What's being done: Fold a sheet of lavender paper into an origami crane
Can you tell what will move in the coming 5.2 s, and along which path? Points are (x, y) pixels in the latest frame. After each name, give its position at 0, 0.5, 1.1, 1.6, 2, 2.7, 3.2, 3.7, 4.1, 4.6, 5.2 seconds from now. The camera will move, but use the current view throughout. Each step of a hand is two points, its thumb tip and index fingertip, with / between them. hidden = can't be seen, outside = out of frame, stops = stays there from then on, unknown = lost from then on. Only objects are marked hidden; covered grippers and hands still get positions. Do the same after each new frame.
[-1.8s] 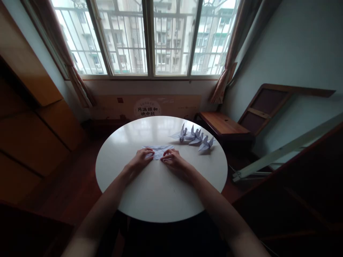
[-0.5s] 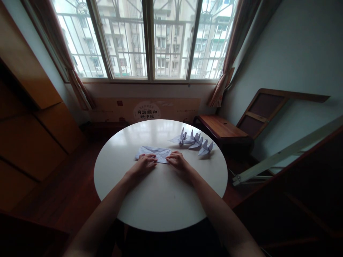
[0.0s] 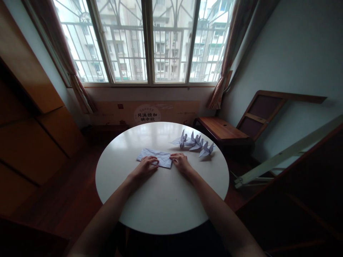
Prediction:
right hand: (173, 160)/(169, 158) (177, 159)/(172, 149) (171, 161)/(167, 159) stops

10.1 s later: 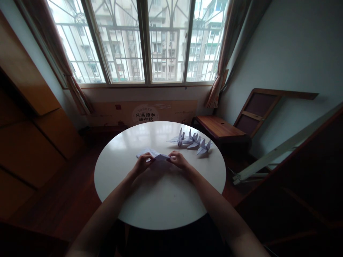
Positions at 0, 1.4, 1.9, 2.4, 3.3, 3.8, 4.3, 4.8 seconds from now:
partly folded lavender paper sheet: (155, 156) (157, 157) (157, 158) (158, 157) (146, 156) (147, 156) (148, 156) (150, 156)
right hand: (166, 160)/(168, 159) (168, 155)/(167, 157) (169, 153)/(168, 156) (169, 152)/(168, 154) (157, 165)/(157, 164) (159, 162)/(159, 164) (160, 162)/(162, 163) (161, 161)/(161, 161)

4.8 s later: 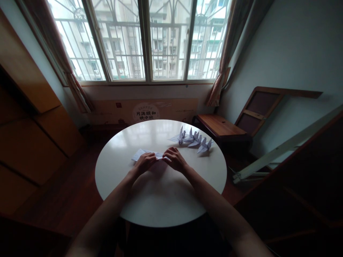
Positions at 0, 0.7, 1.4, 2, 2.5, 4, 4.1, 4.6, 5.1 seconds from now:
partly folded lavender paper sheet: (151, 154) (157, 157) (160, 154) (158, 154) (155, 153) (154, 154) (154, 154) (156, 153) (156, 153)
left hand: (158, 160)/(156, 164) (157, 159)/(156, 161) (149, 156)/(149, 158) (156, 161)/(157, 158) (153, 157)/(152, 159) (156, 166)/(157, 159) stops
right hand: (162, 160)/(162, 159) (164, 157)/(165, 158) (173, 150)/(172, 152) (164, 158)/(164, 160) (167, 154)/(167, 156) (170, 158)/(167, 158) (171, 158)/(167, 160) (172, 157)/(167, 159) (175, 156)/(168, 155)

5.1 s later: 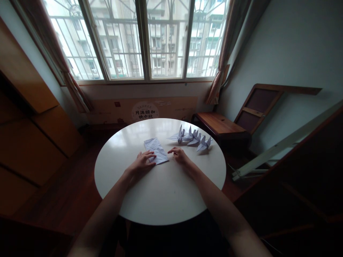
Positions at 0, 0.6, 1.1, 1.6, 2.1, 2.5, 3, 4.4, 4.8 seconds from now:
right hand: (175, 154)/(167, 153) (174, 157)/(166, 160) (172, 157)/(166, 160) (162, 164)/(161, 163) (163, 161)/(163, 160) (165, 159)/(164, 160) (166, 157)/(165, 152) (166, 158)/(161, 156) (166, 158)/(162, 156)

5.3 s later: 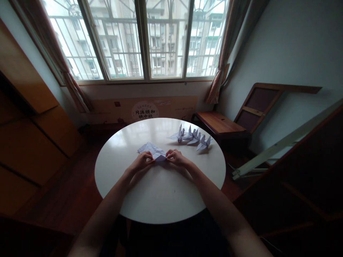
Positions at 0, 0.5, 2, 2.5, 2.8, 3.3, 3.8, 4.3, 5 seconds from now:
partly folded lavender paper sheet: (153, 151) (153, 151) (153, 152) (154, 153) (159, 154) stops
left hand: (156, 161)/(154, 164) (155, 163)/(157, 162) (155, 158)/(156, 158) (158, 161)/(160, 162) (160, 166)/(162, 164) (163, 170)/(167, 162) (164, 165)/(167, 162) (164, 162)/(167, 160) (163, 162)/(166, 158)
right hand: (166, 160)/(166, 162) (165, 160)/(164, 160) (164, 154)/(164, 153) (166, 154)/(165, 154) (172, 152)/(170, 152) (170, 153)/(169, 152) stops

